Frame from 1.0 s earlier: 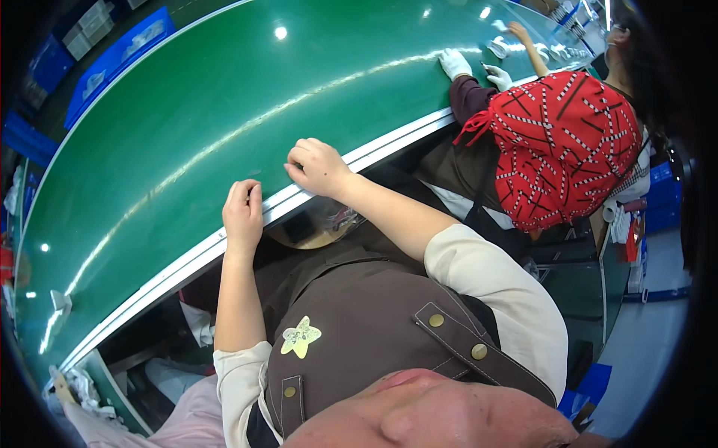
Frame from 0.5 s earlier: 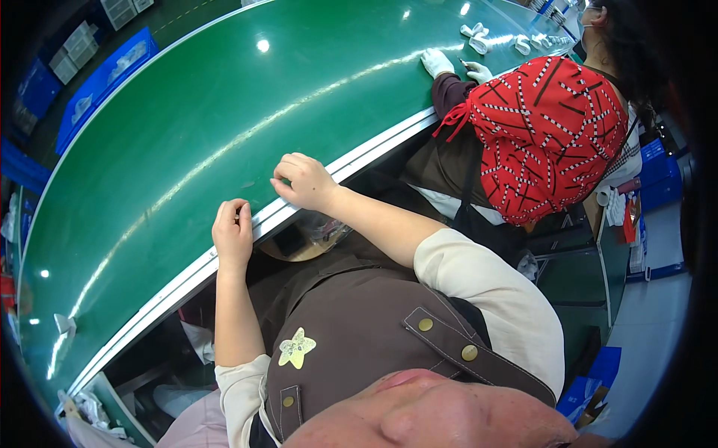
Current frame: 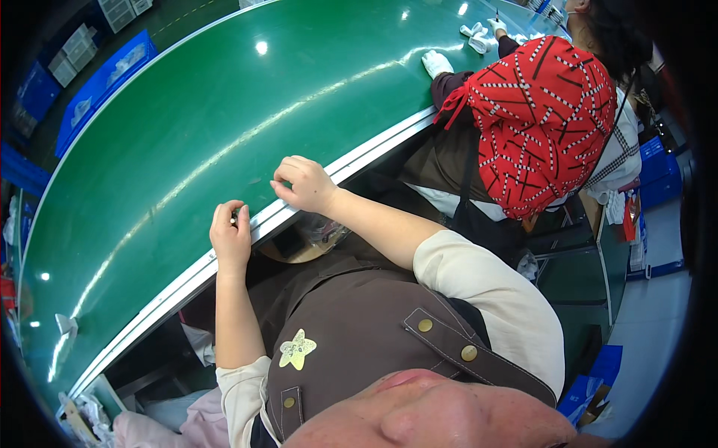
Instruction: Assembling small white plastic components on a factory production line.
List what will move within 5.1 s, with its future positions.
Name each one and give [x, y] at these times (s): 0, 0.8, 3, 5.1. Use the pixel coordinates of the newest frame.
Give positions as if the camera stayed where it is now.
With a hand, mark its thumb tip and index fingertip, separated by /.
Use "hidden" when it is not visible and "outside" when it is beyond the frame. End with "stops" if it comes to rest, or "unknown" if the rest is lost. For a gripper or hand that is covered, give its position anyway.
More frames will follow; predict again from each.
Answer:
left hand: [245, 207]/[241, 205] [253, 256]/[247, 254] [223, 187]/[224, 185] [229, 187]/[230, 186]
right hand: [277, 183]/[283, 182] [279, 229]/[285, 228] unknown

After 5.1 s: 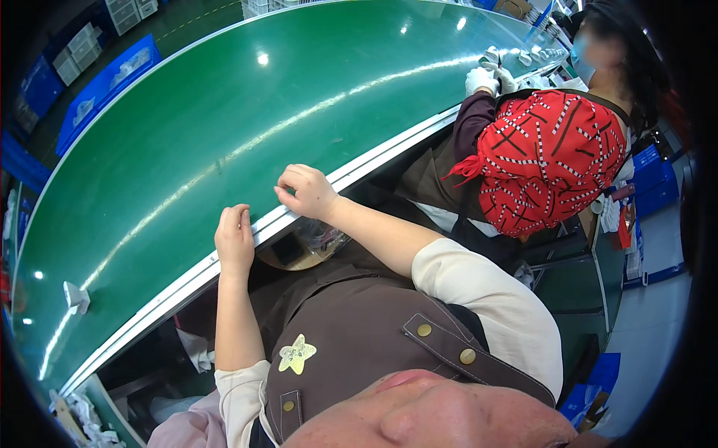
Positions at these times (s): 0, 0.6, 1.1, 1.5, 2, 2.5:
small white plastic component: [76, 297] [76, 297] [76, 297] [76, 297] [77, 288] [90, 274]

